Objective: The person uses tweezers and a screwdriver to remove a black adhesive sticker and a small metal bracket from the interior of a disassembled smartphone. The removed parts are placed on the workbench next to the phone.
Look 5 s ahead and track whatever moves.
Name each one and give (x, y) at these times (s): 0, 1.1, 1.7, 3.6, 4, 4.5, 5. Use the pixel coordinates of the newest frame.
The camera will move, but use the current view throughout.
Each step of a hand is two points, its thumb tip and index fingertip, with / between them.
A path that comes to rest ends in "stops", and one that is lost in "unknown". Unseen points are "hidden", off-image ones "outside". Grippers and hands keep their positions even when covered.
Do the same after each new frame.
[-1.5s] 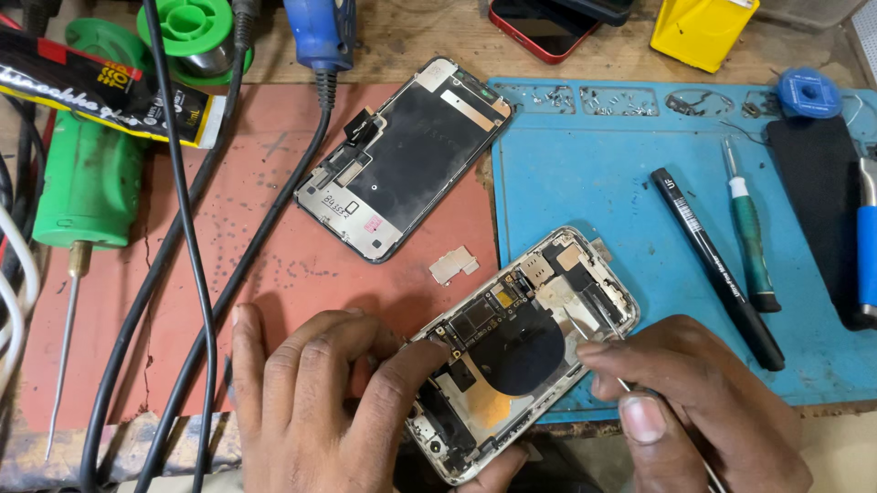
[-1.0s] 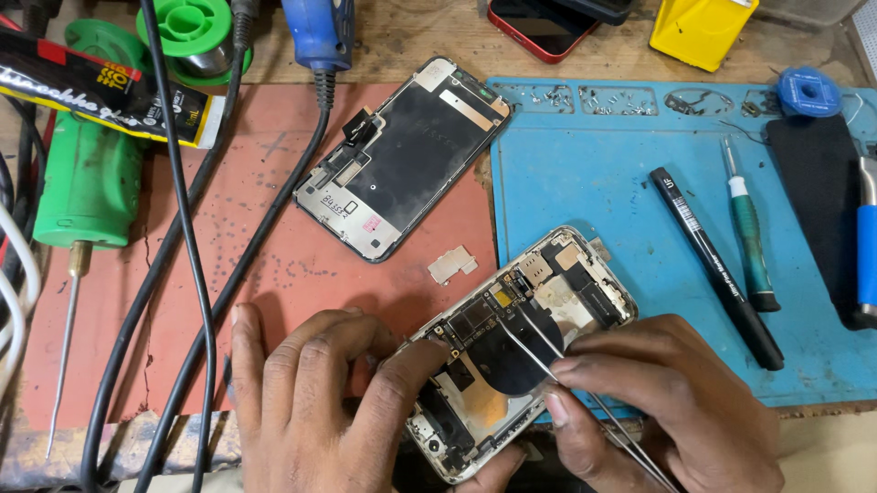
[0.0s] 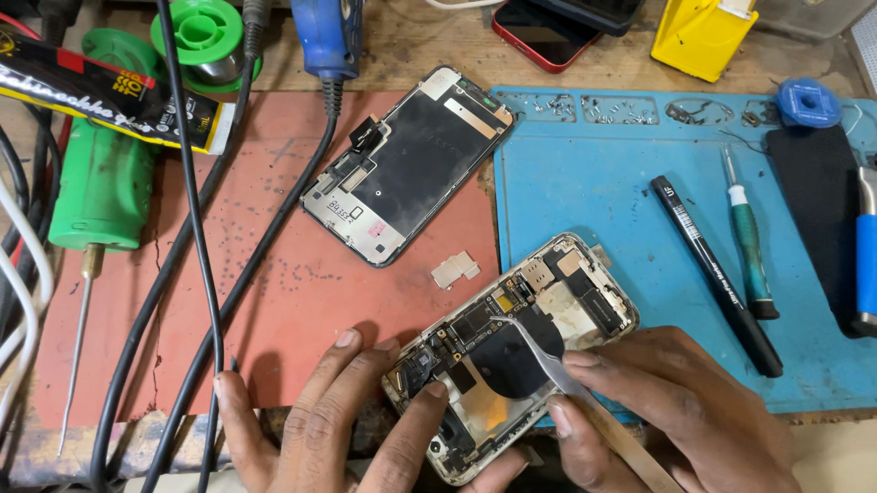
curved metal tweezers: (592, 407) (567, 403) (561, 356) hidden hidden hidden hidden
left hand: (516, 453)/(438, 383) (473, 437)/(430, 391) (475, 446)/(427, 392) (504, 462)/(421, 406) (507, 462)/(423, 405) (505, 460)/(420, 405) (506, 454)/(418, 403)
right hand: (555, 399)/(578, 349) (552, 402)/(577, 366) (589, 383)/(598, 354) outside (524, 2)/outside outside outside

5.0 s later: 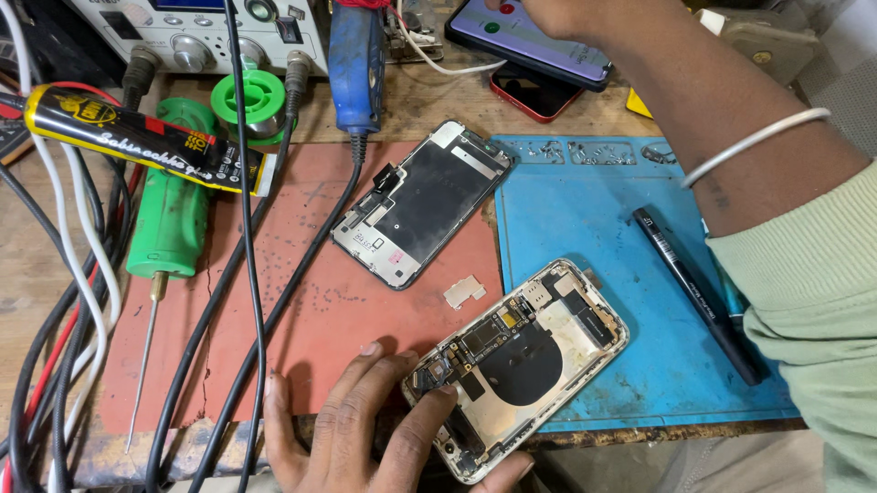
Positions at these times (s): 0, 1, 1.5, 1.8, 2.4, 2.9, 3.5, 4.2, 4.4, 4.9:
curved metal tweezers: hidden hidden (794, 256) (794, 256) (804, 253) (805, 259) (742, 291) (552, 389) (547, 402) (533, 418)
right hand: (483, 46)/(516, 3) (490, 27)/(526, 1) (693, 117)/(730, 102) (779, 216)/(807, 222) (793, 264)/(799, 247) (784, 272)/(795, 291) (769, 336)/(743, 331) (533, 395)/(528, 347) (520, 406)/(514, 369) (514, 415)/(516, 388)

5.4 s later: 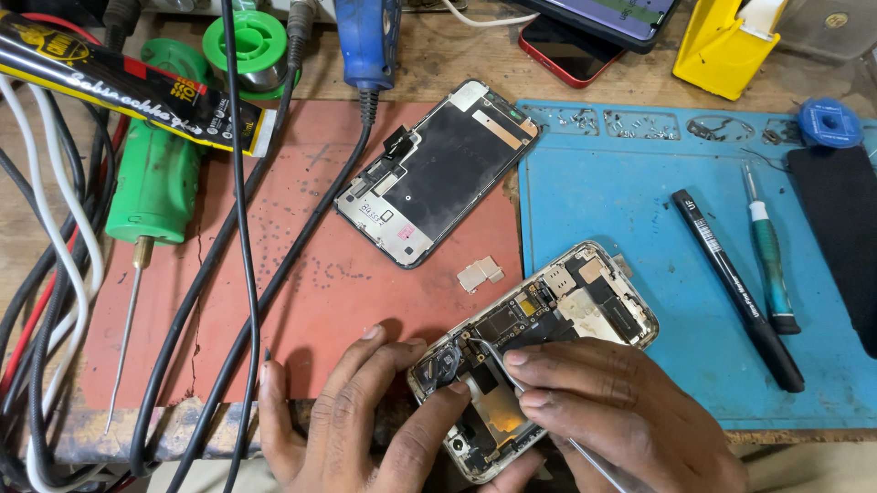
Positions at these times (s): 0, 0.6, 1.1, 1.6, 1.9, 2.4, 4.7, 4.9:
curved metal tweezers: (569, 441) (573, 440) (565, 436) (560, 447) (511, 390) (510, 393) (535, 386) (551, 394)
right hand: (531, 412)/(534, 393) (536, 411)/(540, 392) (528, 408)/(534, 387) (525, 415)/(527, 394) (520, 418)/(521, 401) (524, 422)/(519, 405) (538, 415)/(533, 387) (530, 440)/(542, 397)

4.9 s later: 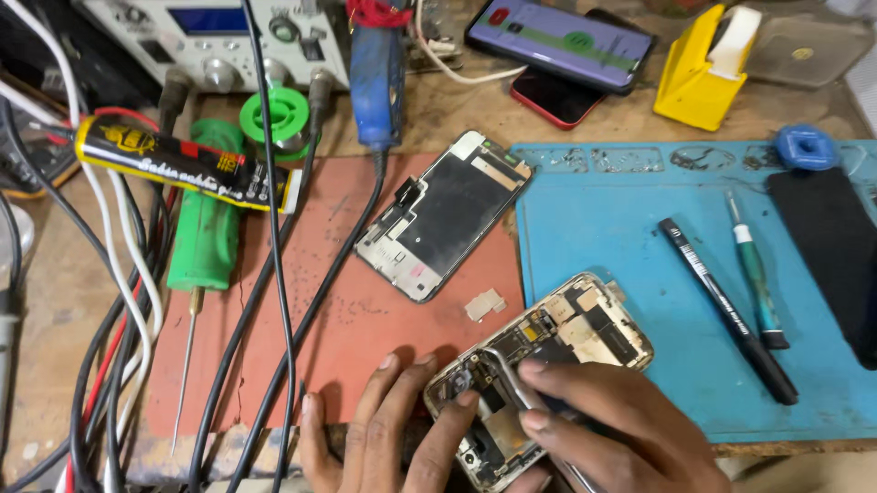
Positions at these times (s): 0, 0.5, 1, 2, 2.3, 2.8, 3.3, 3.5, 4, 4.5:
curved metal tweezers: (534, 411) (576, 415) (558, 430) (552, 425) (553, 428) (525, 399) stops
left hand: (482, 439)/(461, 403) (521, 461)/(456, 387) (524, 456)/(438, 387) (523, 448)/(438, 408) (520, 437)/(440, 410) (521, 436)/(442, 414) (483, 420)/(434, 401) (461, 421)/(430, 403) (428, 420)/(430, 408) (435, 418)/(430, 408)
right hand: (529, 453)/(535, 415) (552, 421)/(561, 366) (537, 437)/(538, 397) (533, 423)/(537, 389) (532, 430)/(535, 396) (544, 433)/(541, 399) (537, 428)/(538, 400) stops

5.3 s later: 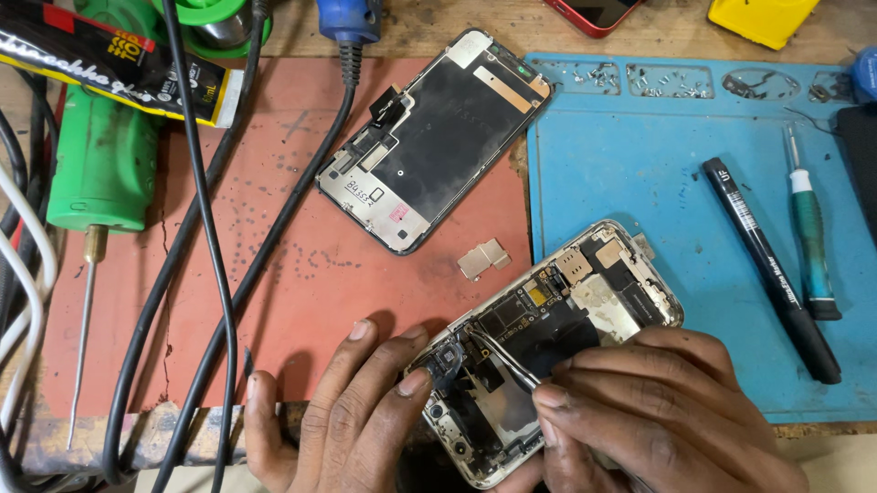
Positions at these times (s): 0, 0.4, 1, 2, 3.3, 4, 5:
curved metal tweezers: (529, 385) (534, 386) (528, 382) (527, 385) (552, 386) (532, 394) (522, 391)
left hand: (414, 402)/(416, 387) (437, 403)/(417, 387) (470, 407)/(416, 383) (520, 442)/(469, 379) (468, 393)/(428, 317) (469, 387)/(429, 310) (472, 399)/(435, 306)
right hand: (543, 415)/(554, 387) (540, 422)/(553, 390) (536, 416)/(549, 388) (541, 423)/(544, 393) (545, 424)/(564, 390) (539, 424)/(542, 384) (527, 420)/(535, 381)

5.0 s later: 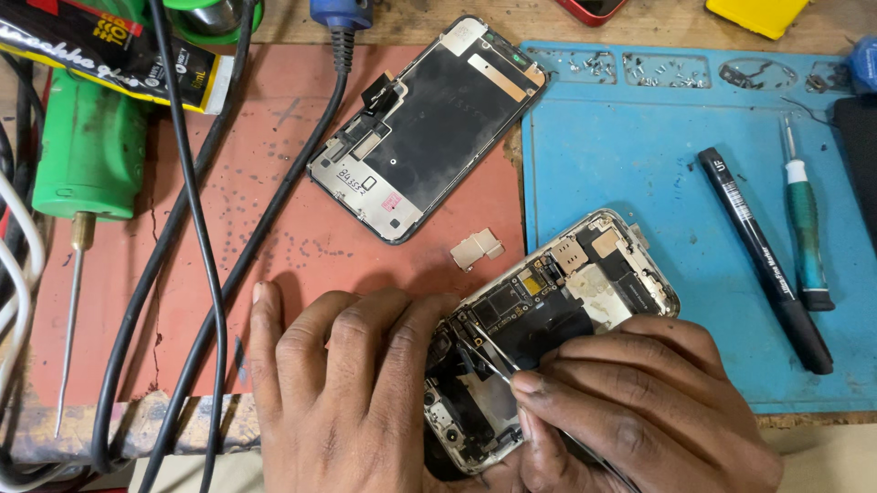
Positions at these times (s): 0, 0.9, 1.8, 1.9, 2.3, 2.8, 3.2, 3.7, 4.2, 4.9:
curved metal tweezers: (514, 379) (535, 395) (641, 377) (639, 376) (674, 362) (784, 316) (748, 315) (714, 311) (703, 312) (714, 336)
opened white phone body: (540, 341) (538, 341) (541, 348) (545, 342) (562, 342) (578, 347) (551, 346) (530, 360) (526, 359) (518, 361)
left hand: (464, 387)/(428, 295) (458, 376)/(427, 295) (544, 443)/(451, 279) (541, 436)/(466, 272) (556, 414)/(478, 284) (562, 419)/(479, 360) (552, 425)/(446, 305) (524, 441)/(428, 316) (502, 438)/(408, 334) (513, 427)/(356, 330)
right hand: (519, 408)/(527, 369) (544, 417)/(556, 386) (605, 380)/(636, 345) (610, 385)/(641, 348) (657, 376)/(681, 339) (770, 391)/(793, 306) (761, 343)/(768, 297) (713, 303)/(719, 275) (701, 311)/(712, 285) (689, 341)/(720, 292)

